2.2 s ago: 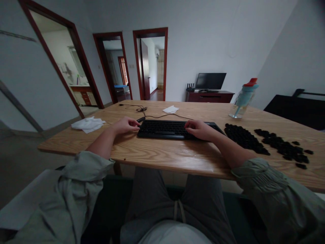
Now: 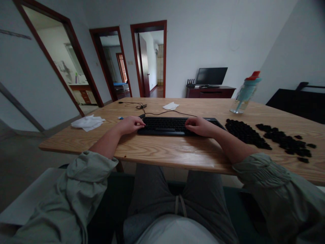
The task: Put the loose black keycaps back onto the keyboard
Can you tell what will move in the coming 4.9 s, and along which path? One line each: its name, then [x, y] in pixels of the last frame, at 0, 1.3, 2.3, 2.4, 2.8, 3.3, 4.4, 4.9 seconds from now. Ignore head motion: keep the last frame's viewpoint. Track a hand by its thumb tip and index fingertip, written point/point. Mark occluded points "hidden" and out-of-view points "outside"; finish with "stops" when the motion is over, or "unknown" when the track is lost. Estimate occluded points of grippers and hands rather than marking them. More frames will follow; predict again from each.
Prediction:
left hand: [144, 127]/[145, 127] [140, 131]/[148, 127] [142, 130]/[146, 125] [143, 131]/[148, 126] [145, 130]/[149, 130] [127, 126]/[129, 121] [125, 128]/[128, 122] [130, 121]/[130, 117]
right hand: [186, 128]/[186, 129] [187, 128]/[187, 129] [203, 156]/[200, 158] [205, 152]/[203, 153] [212, 141]/[212, 143] [207, 142]/[209, 147] [203, 149]/[204, 152] [204, 154]/[205, 158]

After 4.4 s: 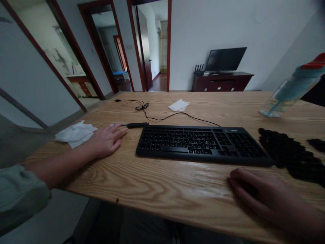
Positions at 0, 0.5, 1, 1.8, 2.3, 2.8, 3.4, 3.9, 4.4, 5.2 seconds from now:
slim black handheld tool: [137, 125] [137, 125] [148, 124] [175, 119] [172, 127] [162, 120] [165, 127] [176, 127] [163, 128] [163, 129]
left hand: [120, 140]/[125, 130] [127, 131]/[127, 123] unknown
right hand: [233, 185]/[233, 189] [236, 199]/[237, 204] [217, 194]/[215, 193] [183, 124]/[182, 114] [170, 130]/[173, 126] [170, 132]/[172, 130] [164, 133]/[168, 127] [158, 129]/[162, 130] [148, 131]/[151, 136] [149, 134]/[152, 139]

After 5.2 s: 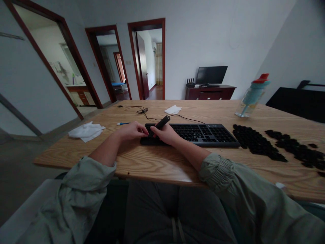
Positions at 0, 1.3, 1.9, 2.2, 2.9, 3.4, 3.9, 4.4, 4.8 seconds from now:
slim black handheld tool: [161, 123] [163, 133] [164, 126] [164, 125] [157, 121] [138, 122] [139, 119] [133, 118] [120, 116]
left hand: [146, 136]/[148, 137] [147, 139]/[149, 141] [148, 137]/[147, 135] [148, 138]/[147, 135] [151, 136]/[154, 135] [149, 132]/[149, 132] [147, 123]/[147, 128] [142, 119]/[142, 126] [129, 111]/[132, 119]
right hand: [151, 128]/[153, 132] [152, 136]/[154, 134] [155, 133]/[155, 130] [154, 132]/[155, 129] [151, 132]/[149, 130] [152, 134]/[152, 133] [151, 137]/[150, 136] stops

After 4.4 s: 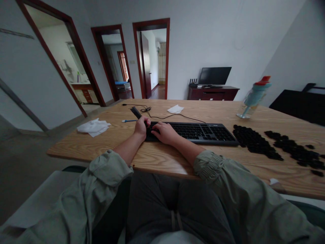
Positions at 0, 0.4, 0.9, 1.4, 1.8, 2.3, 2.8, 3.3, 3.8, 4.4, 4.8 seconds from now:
slim black handheld tool: [139, 115] [126, 112] [136, 110] [140, 120] [140, 121] [141, 123] hidden hidden hidden [142, 123] [142, 123]
small black keycap: hidden hidden hidden hidden hidden hidden [202, 111] [211, 117] [201, 129] [197, 132] [198, 132]
left hand: [146, 117]/[146, 123] [135, 109]/[137, 116] [140, 111]/[138, 114] [141, 125]/[136, 124] [141, 125]/[136, 125] [141, 126]/[139, 121] [147, 133]/[153, 122] [146, 131]/[151, 131] [156, 127]/[159, 128] [193, 134]/[194, 134] [194, 133]/[195, 133]
right hand: [152, 132]/[153, 130] [152, 134]/[153, 130] [163, 130]/[162, 129] [149, 133]/[150, 132] [149, 130]/[151, 131] [153, 131]/[153, 131] [202, 114]/[202, 114] [212, 120]/[212, 120] [202, 131]/[199, 131] [202, 135]/[196, 134] [202, 134]/[199, 134]

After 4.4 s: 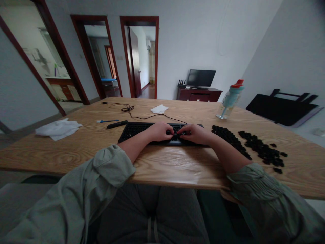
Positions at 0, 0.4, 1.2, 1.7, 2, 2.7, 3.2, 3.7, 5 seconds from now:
slim black handheld tool: [117, 125] [117, 125] [117, 125] [117, 125] [117, 125] [117, 125] [117, 125] [117, 125] [187, 120]
left hand: [172, 136]/[174, 136] [173, 135]/[175, 135] [174, 138]/[177, 139] [176, 137]/[177, 140] [176, 137]/[176, 140] [171, 136]/[177, 134] [169, 138]/[178, 137] [170, 138]/[177, 136] [181, 129]/[184, 121]
right hand: [181, 137]/[176, 136] [181, 136]/[179, 136] [183, 137]/[179, 138] [184, 139]/[179, 139] [184, 139]/[179, 139] [186, 138]/[181, 136] [185, 139]/[179, 137] [184, 139]/[179, 137] [177, 123]/[173, 125]

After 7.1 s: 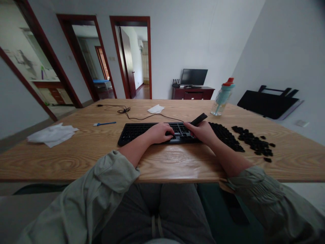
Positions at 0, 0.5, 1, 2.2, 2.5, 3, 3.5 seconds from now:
slim black handheld tool: [197, 121] [196, 122] [197, 123] [189, 119] [189, 120] [192, 120] [181, 119]
left hand: [172, 137]/[174, 136] [173, 137]/[176, 136] [174, 137]/[176, 136] [186, 124]/[191, 116] [182, 123]/[188, 118] [174, 133]/[176, 132] [172, 136]/[173, 137]
right hand: [184, 124]/[190, 132] [183, 126]/[186, 131] [183, 127]/[185, 129] [182, 129]/[180, 131] [182, 129]/[180, 131] [182, 127]/[184, 131] [173, 128]/[175, 128]

